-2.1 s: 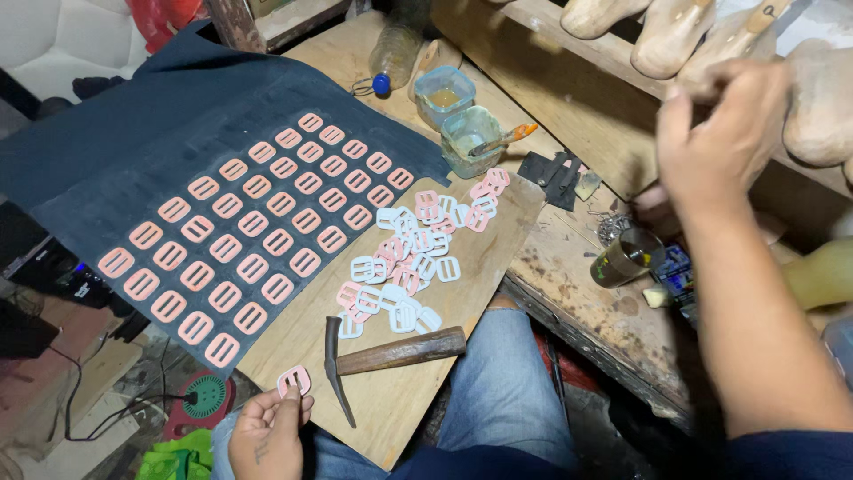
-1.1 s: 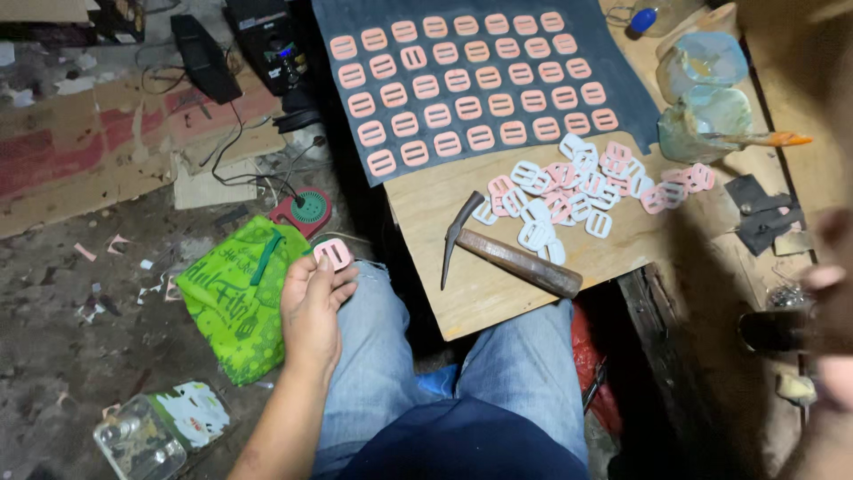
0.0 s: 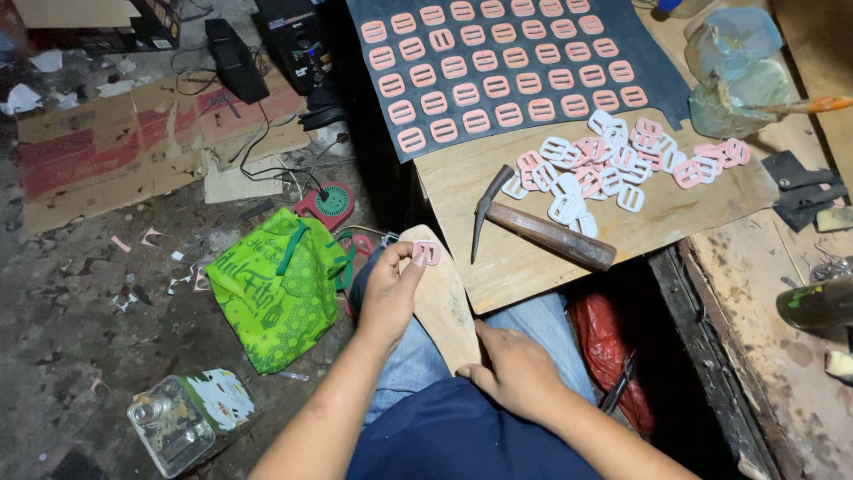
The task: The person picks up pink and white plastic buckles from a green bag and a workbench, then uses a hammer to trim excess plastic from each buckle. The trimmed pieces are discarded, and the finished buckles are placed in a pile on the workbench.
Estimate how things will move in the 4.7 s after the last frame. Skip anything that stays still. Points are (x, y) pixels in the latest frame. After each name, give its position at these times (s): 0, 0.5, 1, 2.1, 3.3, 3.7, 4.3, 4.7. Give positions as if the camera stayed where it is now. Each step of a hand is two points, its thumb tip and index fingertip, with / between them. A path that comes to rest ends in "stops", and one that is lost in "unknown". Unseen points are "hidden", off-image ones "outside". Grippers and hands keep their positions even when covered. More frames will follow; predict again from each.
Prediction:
hammer with wooden handle: (530, 227) (530, 227) (505, 274) (496, 294) (492, 281) (502, 300) (476, 309) (461, 299)
wooden shoe last: (443, 300) (434, 297) (416, 297) (402, 295) (393, 301) (415, 303) (414, 263) (414, 263)
pink plastic buckle: (426, 253) (432, 271) (432, 275) (429, 276) (431, 272) (432, 285) (413, 289) (410, 286)
left hand: (419, 251)/(423, 247) (429, 271)/(418, 246) (430, 275)/(429, 252) (422, 273)/(427, 254) (426, 283)/(417, 242) (434, 288)/(431, 268) (406, 289)/(405, 281) (406, 284)/(402, 282)
right hand: (464, 371)/(474, 320) (515, 302)/(522, 268) (517, 303)/(525, 271) (494, 334)/(504, 310) (492, 319)/(499, 308) (501, 333)/(511, 326) (487, 342)/(492, 313) (472, 343)/(473, 294)

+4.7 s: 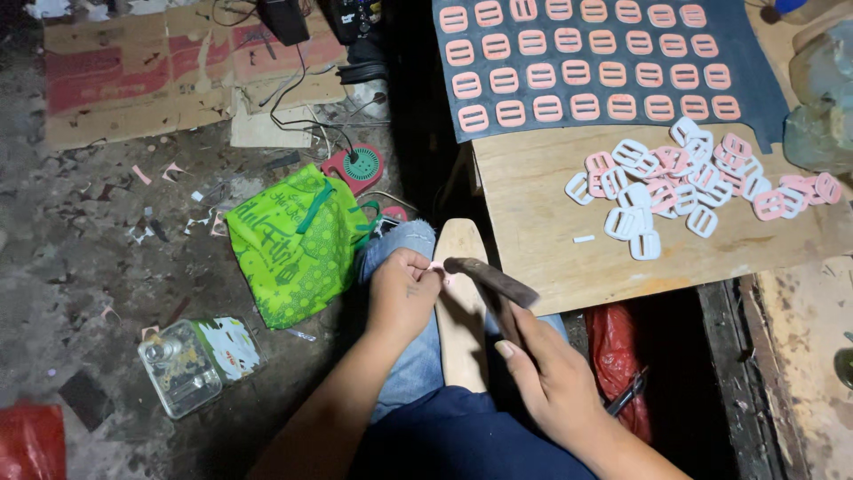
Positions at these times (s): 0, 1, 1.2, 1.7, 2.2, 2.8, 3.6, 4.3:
hammer with wooden handle: (501, 304) (540, 409) (540, 409) (540, 409) (540, 409) (540, 409) (522, 390) (508, 309)
pink plastic buckle: (439, 273) (515, 343) (606, 270) hidden hidden hidden hidden hidden
pink plastic buckle: hidden hidden hidden hidden (521, 307) (521, 328) (447, 271) (446, 272)
left hand: (435, 271)/(431, 267) (498, 334)/(508, 323) (483, 310)/(488, 284) (431, 267)/(432, 255) (504, 322)/(515, 299) (510, 336)/(522, 320) (437, 273)/(437, 258) (438, 288)/(435, 264)
right hand: (502, 348)/(510, 298) (533, 370)/(531, 328) (626, 275)/(621, 263) (620, 258)/(652, 254) (555, 331)/(546, 311) (536, 337)/(525, 315) (529, 429)/(548, 385) (503, 350)/(510, 300)

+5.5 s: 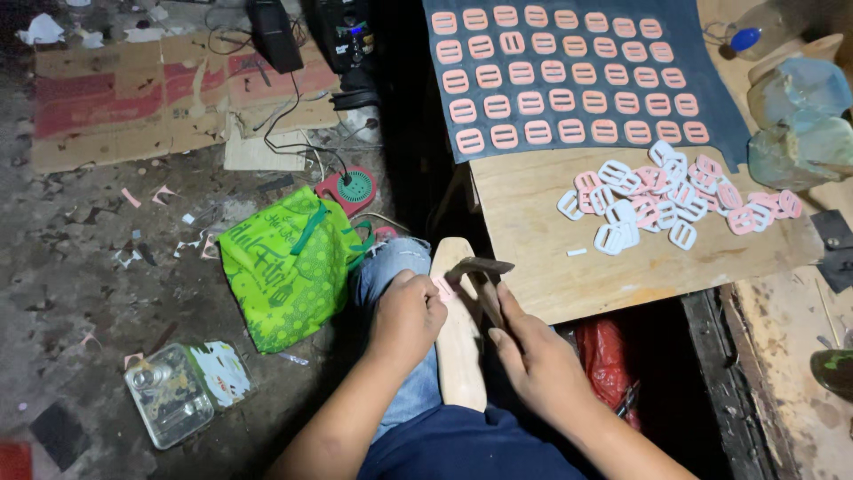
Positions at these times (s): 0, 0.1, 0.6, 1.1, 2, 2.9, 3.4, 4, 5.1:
hammer with wooden handle: (490, 299) (505, 293) (504, 306) (491, 306) (487, 316) (503, 316) (510, 312) (493, 319) (527, 394)
pink plastic buckle: (443, 288) (446, 285) (452, 286) (439, 293) (443, 279) (442, 279) (449, 299) (444, 293) (549, 301)
left hand: (436, 297)/(433, 295) (436, 296)/(434, 296) (440, 298)/(450, 271) (435, 285)/(431, 285) (435, 281)/(432, 278) (437, 284)/(437, 281) (440, 288)/(453, 281) (434, 296)/(433, 288) (475, 312)/(470, 306)
right hand: (495, 339)/(504, 286) (505, 340)/(516, 291) (511, 347)/(521, 299) (504, 345)/(513, 296) (502, 361)/(505, 311) (504, 355)/(511, 306) (516, 353)/(524, 306) (503, 360)/(507, 313) (565, 306)/(557, 303)

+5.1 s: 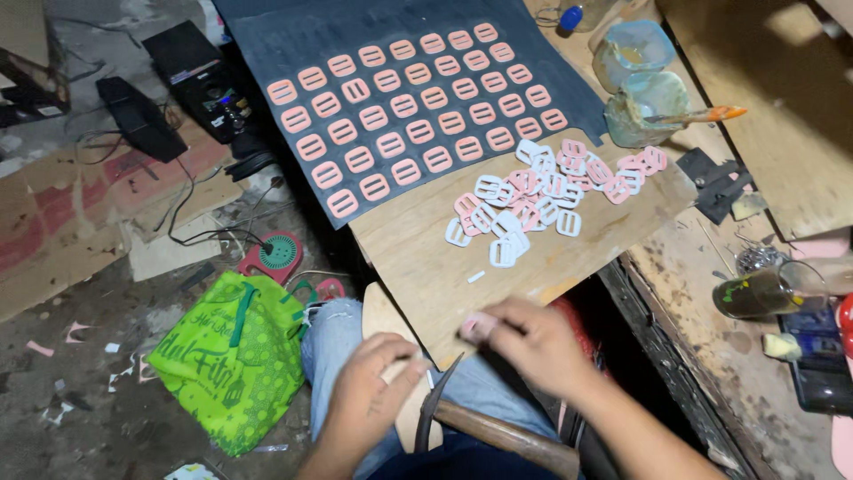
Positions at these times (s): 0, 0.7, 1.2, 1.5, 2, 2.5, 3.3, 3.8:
hammer with wooden handle: (482, 428) (467, 411) (504, 343) (563, 392) (567, 398) (571, 404) (571, 404) hidden
wooden shoe last: (397, 367) (384, 366) (338, 349) (313, 355) (509, 298) (773, 216) (722, 160) (723, 169)
left hand: (412, 362)/(408, 356) (352, 316)/(364, 315) (262, 290)/(283, 282) (245, 291)/(283, 283) (428, 203)/(457, 201) (393, 235)/(405, 225) (362, 292)/(360, 287) (493, 273)/(501, 239)
right hand: (492, 327)/(485, 325) (485, 437)/(494, 414) (512, 379)/(513, 353) (558, 419)/(573, 408) (584, 339)/(515, 306) (750, 257)/(776, 205) (714, 175)/(756, 153) (522, 325)/(519, 311)

